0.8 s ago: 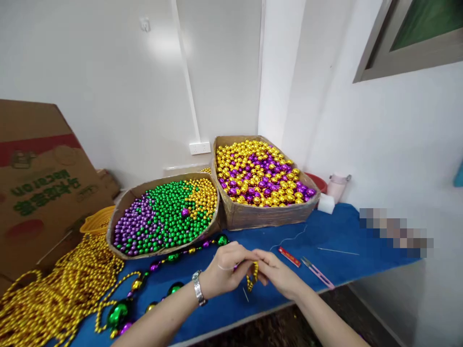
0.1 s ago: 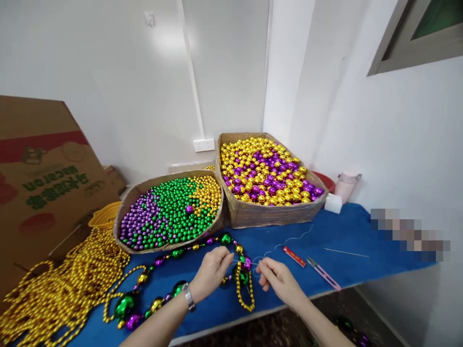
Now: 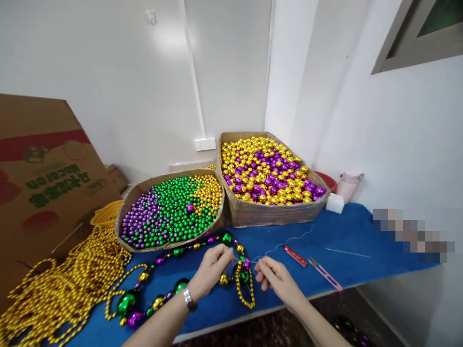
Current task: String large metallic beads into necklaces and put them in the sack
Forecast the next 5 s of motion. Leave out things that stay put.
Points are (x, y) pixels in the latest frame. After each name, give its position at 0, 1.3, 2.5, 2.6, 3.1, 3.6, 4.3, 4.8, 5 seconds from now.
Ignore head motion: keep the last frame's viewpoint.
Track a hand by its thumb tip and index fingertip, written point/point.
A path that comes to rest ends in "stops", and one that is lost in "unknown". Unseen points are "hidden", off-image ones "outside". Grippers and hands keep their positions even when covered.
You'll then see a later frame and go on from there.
large-bead green, purple and gold necklace: (182, 284) (217, 267) (226, 269) (225, 266) (223, 263) (223, 262) (209, 263) stops
left hand: (232, 249)/(233, 260) (234, 171)/(235, 186) (246, 214)/(244, 228) (237, 208)/(239, 223) (241, 226)/(242, 237) (241, 232)/(236, 245) (237, 252)/(238, 261) (230, 258)/(233, 269) (228, 256)/(231, 269)
right hand: (258, 260)/(257, 271) (246, 190)/(258, 196) (255, 225)/(263, 231) (259, 224)/(263, 234) (254, 239)/(255, 218) (249, 250)/(243, 236) (248, 260)/(242, 256) (247, 250)/(244, 254) (245, 253)/(244, 257)

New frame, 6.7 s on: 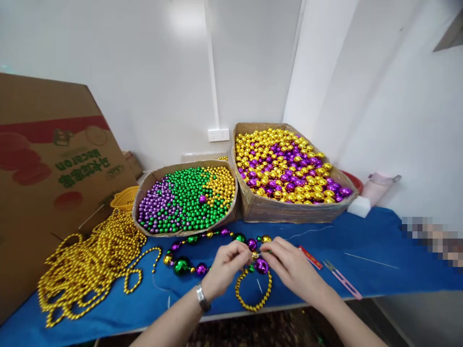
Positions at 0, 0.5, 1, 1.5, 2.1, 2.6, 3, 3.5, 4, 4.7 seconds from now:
large-bead green, purple and gold necklace: (221, 255) (230, 248) (226, 252) (225, 253) (226, 252) (223, 251) (224, 252) (223, 252) (223, 255) (237, 254)
left hand: (249, 254)/(251, 263) (231, 241)/(228, 252) (253, 244)/(258, 252) (252, 247)/(254, 256) (259, 251)/(260, 261) (248, 246)/(247, 257) (245, 245)/(244, 255) (245, 246)/(247, 258) (281, 283)/(277, 256) (253, 260)/(253, 250)
right hand: (265, 252)/(263, 259) (285, 248)/(289, 264) (272, 251)/(267, 252) (265, 252)/(257, 247) (258, 258)/(252, 261) (282, 253)/(278, 263) (296, 250)/(296, 263) (267, 260)/(266, 259) (260, 237)/(259, 249) (296, 247)/(293, 244)

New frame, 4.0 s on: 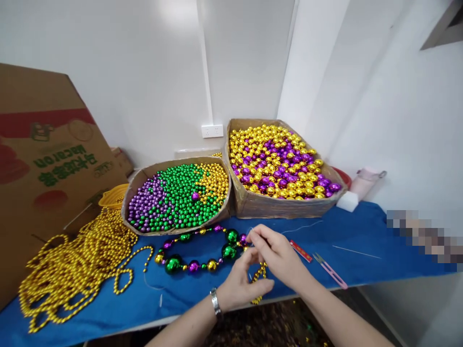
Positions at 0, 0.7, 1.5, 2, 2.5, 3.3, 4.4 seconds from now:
large-bead green, purple and gold necklace: (213, 253) (229, 250) (218, 254) (217, 252) (221, 252) (221, 255) (217, 256)
pink thread snips: (331, 271) (331, 271) (285, 259) (266, 263) (313, 262) (325, 266) (325, 266)
red lighter: (302, 252) (302, 252) (302, 252) (302, 252) (302, 252) (273, 248) (262, 248)
left hand: (270, 277)/(267, 252) (244, 256)/(244, 246) (251, 269)/(253, 245) (254, 273)/(256, 246) (247, 266)/(249, 239) (250, 272)/(253, 238) (254, 273)/(255, 237)
right hand: (251, 233)/(250, 245) (287, 242)/(284, 238) (285, 250)/(276, 250) (262, 259)/(257, 262) (296, 249)/(292, 247) (273, 251)/(268, 249) (259, 250)/(262, 253)

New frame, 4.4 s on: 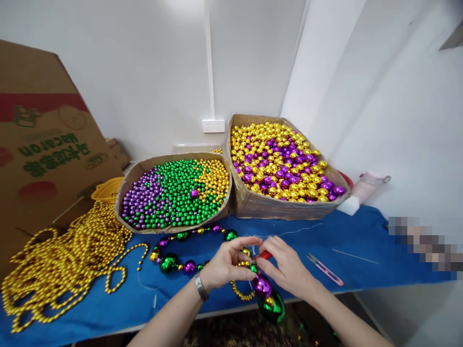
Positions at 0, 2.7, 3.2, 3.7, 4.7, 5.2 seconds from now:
red lighter: (265, 254) (335, 289) (306, 273) (284, 260) (291, 259) (291, 259)
long strand of small gold beads: (122, 266) (122, 266) (122, 266) (122, 266) (117, 293) (124, 279)
long white thread: (293, 231) (293, 231) (293, 231) (293, 231) (236, 246) (239, 253)
left hand: (256, 280)/(258, 241) outside (178, 255)/(182, 252) (148, 292)/(155, 288) (226, 240)/(224, 245) (240, 242)/(236, 246)
right hand: (261, 255)/(264, 258) (328, 287)/(326, 282) unknown

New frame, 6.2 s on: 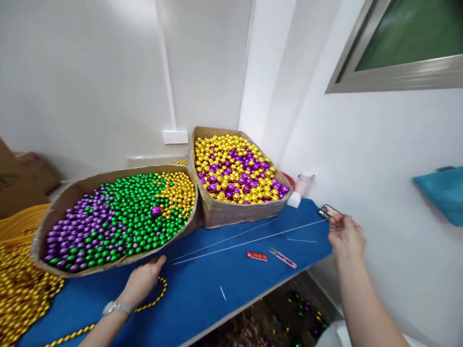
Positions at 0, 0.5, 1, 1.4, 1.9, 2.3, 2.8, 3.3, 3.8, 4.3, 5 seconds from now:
long white thread: (235, 246) (217, 258) (207, 260) (210, 263) (205, 262) (205, 263) (203, 265) stops
left hand: (153, 267)/(165, 258) (181, 260)/(182, 261) (180, 268)/(183, 273) (185, 271)/(186, 272) (191, 282)/(178, 257) (192, 282)/(194, 272) (189, 279)/(190, 282) (186, 285)/(189, 274) (191, 276)/(192, 282) (184, 281)/(192, 261) (192, 279)/(194, 283)
right hand: (348, 208)/(343, 207) (264, 224)/(263, 227) (192, 282)/(190, 290) (190, 287)/(189, 295) (199, 283)/(185, 275) (197, 277)/(197, 284) (194, 283)/(190, 289) (200, 262)/(200, 268) (205, 261)/(205, 267) (198, 274)/(197, 280) (204, 266)/(204, 273)

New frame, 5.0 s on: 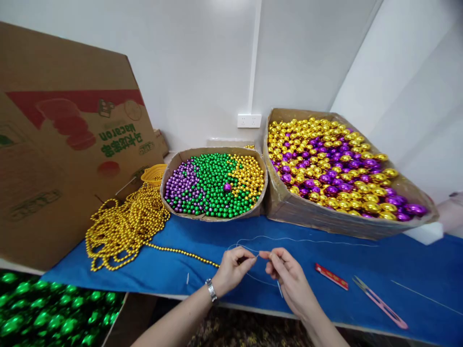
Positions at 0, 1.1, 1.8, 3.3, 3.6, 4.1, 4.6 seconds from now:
left hand: (255, 258)/(256, 262) (254, 259)/(255, 264) (260, 253)/(262, 251) (259, 268)/(257, 275) (254, 260)/(254, 267) (254, 263)/(261, 264) (257, 255)/(256, 264)
right hand: (272, 253)/(268, 258) (262, 264)/(262, 272) (270, 253)/(268, 260) (260, 260)/(257, 265) (262, 269)/(254, 260) (260, 265)/(254, 261) (275, 248)/(270, 250)

